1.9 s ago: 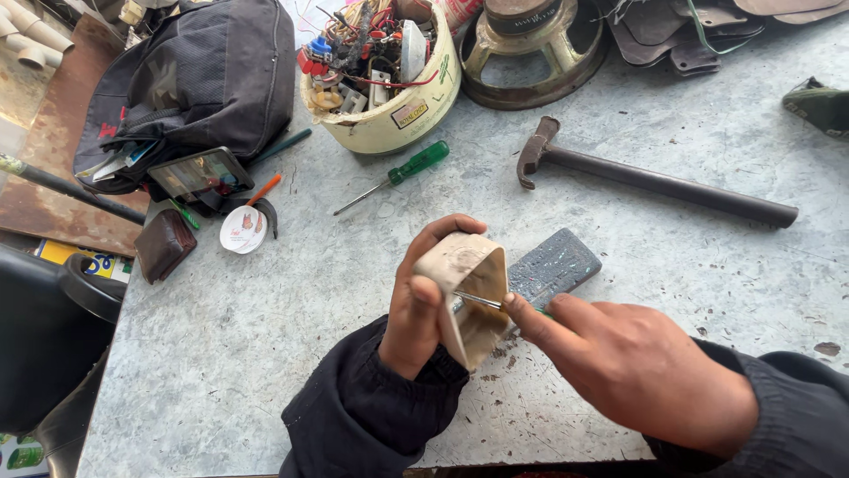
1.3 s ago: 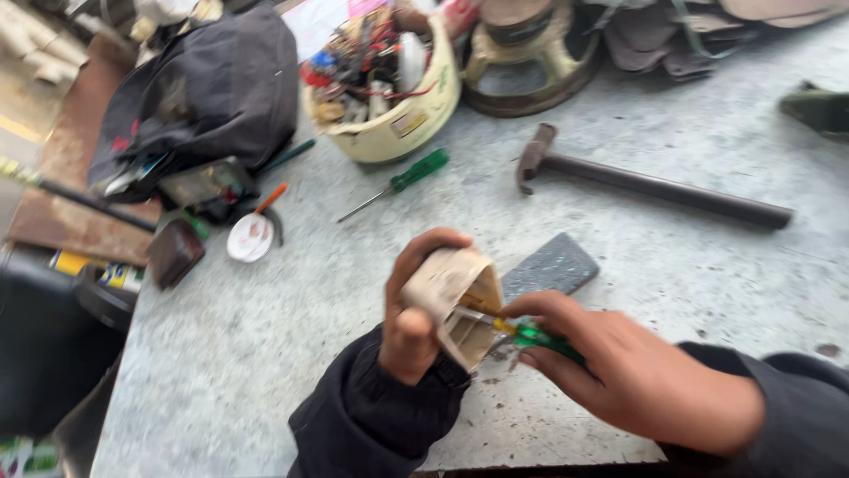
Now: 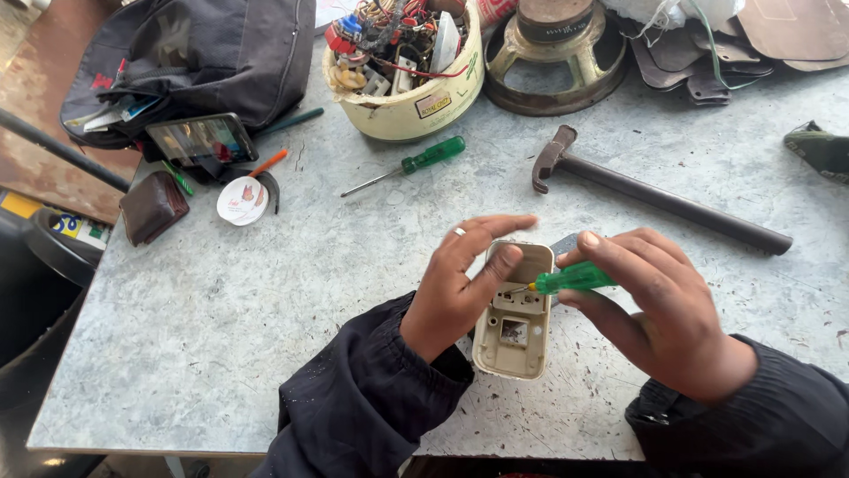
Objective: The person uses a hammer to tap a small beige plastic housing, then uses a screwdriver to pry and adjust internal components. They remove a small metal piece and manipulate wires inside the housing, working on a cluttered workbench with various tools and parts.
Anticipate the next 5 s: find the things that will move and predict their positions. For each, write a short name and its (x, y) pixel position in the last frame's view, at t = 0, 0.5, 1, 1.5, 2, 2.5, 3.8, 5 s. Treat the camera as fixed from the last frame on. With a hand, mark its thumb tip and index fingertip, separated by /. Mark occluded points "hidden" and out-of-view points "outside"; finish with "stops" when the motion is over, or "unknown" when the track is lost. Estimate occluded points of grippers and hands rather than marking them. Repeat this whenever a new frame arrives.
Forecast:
beige plastic housing: (513, 311) (483, 329) (483, 329) (483, 329) (483, 329) (483, 329) (483, 329) (505, 160)
green screwdriver with yellow collar: (550, 283) (552, 279) (524, 249) (530, 239) (523, 236) (520, 236) (529, 228) (401, 178)
claw hammer: (650, 195) (650, 195) (619, 191) (663, 147) (735, 183) hidden (701, 272) (530, 361)
left hand: (518, 252)/(534, 227) (533, 303)/(540, 259) (521, 285)/(523, 252) (527, 278)/(525, 248) (515, 273)/(519, 243) (514, 268)/(515, 230) (514, 259)/(519, 232) (402, 178)/(417, 177)
right hand: (562, 303)/(585, 235) (551, 295)/(571, 237) (609, 234)/(605, 191) (679, 164)/(677, 125) (783, 278)/(794, 166) (790, 317)/(776, 209) (776, 254)/(810, 126) (548, 213)/(566, 143)

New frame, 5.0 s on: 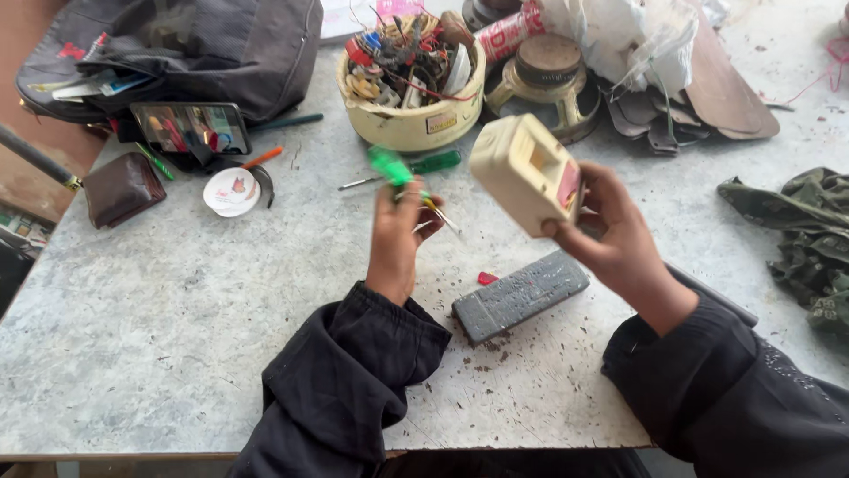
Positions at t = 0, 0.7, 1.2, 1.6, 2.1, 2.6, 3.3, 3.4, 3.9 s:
beige plastic housing: (527, 175) (496, 204) (466, 181) (466, 197) (486, 225) (481, 242) (422, 203) (420, 204) (403, 201)
green screwdriver with yellow collar: (411, 186) (447, 210) (471, 226) (471, 226) (471, 226) (471, 226) (484, 235) (490, 237) (489, 255)
larger red plastic fragment: (568, 183) (524, 206) (483, 171) (494, 182) (500, 217) (506, 258) (449, 204) (446, 203) (426, 203)
left hand: (417, 185)/(426, 187) (473, 228)/(475, 194) (436, 196)/(442, 170) (429, 189)/(445, 175) (435, 193)/(467, 192) (485, 236)/(494, 216) (406, 179)/(408, 163) (402, 177)/(419, 163) (371, 174)/(391, 148)
right hand: (550, 227)/(566, 172) (527, 247)/(568, 168) (514, 261)/(516, 256) (520, 257)/(523, 246) (572, 247)/(571, 223) (518, 278)/(512, 241) (499, 247)/(494, 215) (504, 240)/(505, 223) (512, 285)/(497, 235)

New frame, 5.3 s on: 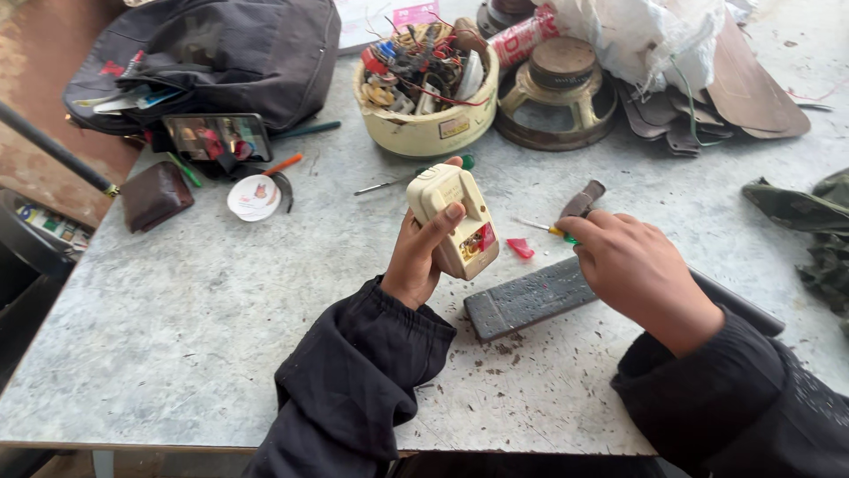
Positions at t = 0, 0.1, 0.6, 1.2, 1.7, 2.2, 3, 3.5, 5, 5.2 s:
beige plastic housing: (454, 220) (465, 228) (488, 238) (480, 238) (482, 240) (482, 236) (512, 234) stops
small metal piece with wire: hidden hidden hidden hidden (534, 254) (519, 252) (517, 246) stops
left hand: (455, 207)/(454, 166) (466, 212)/(465, 172) (507, 247)/(484, 185) (501, 239)/(472, 185) (487, 229)/(476, 185) (481, 213)/(432, 176) (510, 253)/(507, 241) stops
right hand: (580, 244)/(564, 222) (575, 244)/(563, 231) (521, 280)/(526, 257) (518, 294)/(514, 272) (540, 259)/(538, 251) (531, 266)/(526, 249) (528, 253)/(526, 244) stops

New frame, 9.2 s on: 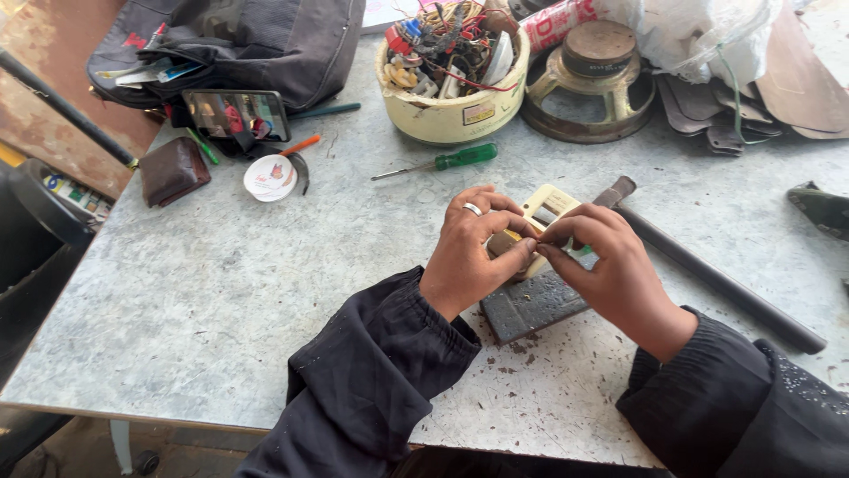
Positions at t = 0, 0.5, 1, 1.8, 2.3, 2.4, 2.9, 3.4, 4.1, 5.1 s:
small metal piece with wire: (536, 243) (537, 241) (538, 238) (589, 207) (641, 40) (631, 32) (620, 43) (637, 57) (630, 68) hidden
left hand: (530, 247)/(528, 236) (531, 246)/(529, 235) (531, 244)/(527, 231) (518, 226)/(517, 218) (511, 214)/(506, 207) (512, 214)/(510, 208) (511, 212)/(509, 210) (510, 215)/(509, 211) (511, 215)/(510, 211) (481, 188)/(488, 183)
right hand: (541, 253)/(546, 241) (542, 252)/(543, 240) (543, 243)/(548, 239) (589, 212)/(592, 204) (644, 40)/(648, 33) (634, 36)/(636, 30) (623, 44)/(623, 39) (638, 56)/(641, 54) (633, 70)/(640, 65) (534, 85)/(539, 81)

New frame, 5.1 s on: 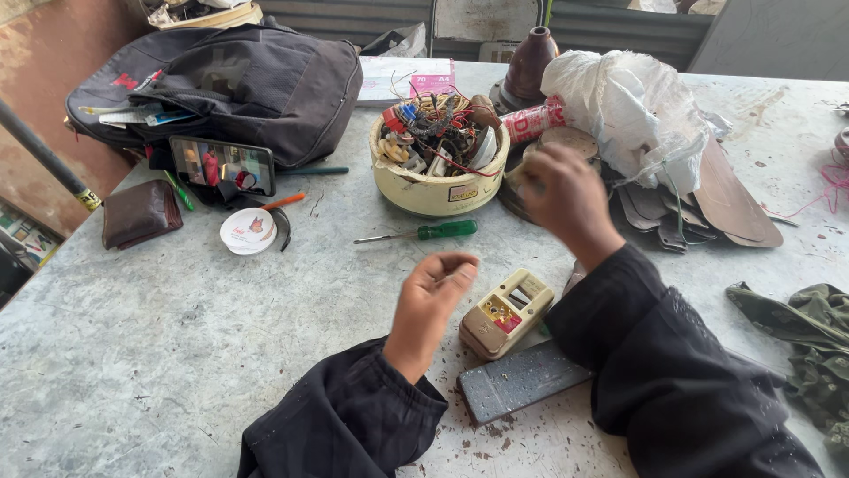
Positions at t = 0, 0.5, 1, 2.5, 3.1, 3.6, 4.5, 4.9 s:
beige plastic housing: (507, 313) (507, 313) (511, 313) (506, 334) (508, 331) (498, 307) (471, 291) (453, 290)
small brass contact: hidden hidden hidden hidden (535, 392) (529, 366) (546, 362) (540, 344)
left hand: (469, 271)/(474, 265) (485, 282)/(490, 278) (500, 308)/(500, 293) (497, 296)/(503, 273) (524, 335)/(528, 302) (510, 330)/(506, 271) (494, 304)/(478, 257) (468, 273)/(463, 276)
right hand: (519, 181)/(524, 179) (556, 169)/(566, 155) (552, 163)/(555, 160) (533, 367)/(528, 343) (541, 365)/(539, 349) (625, 320)/(626, 289) (548, 377)/(556, 373) (545, 363)/(545, 349)

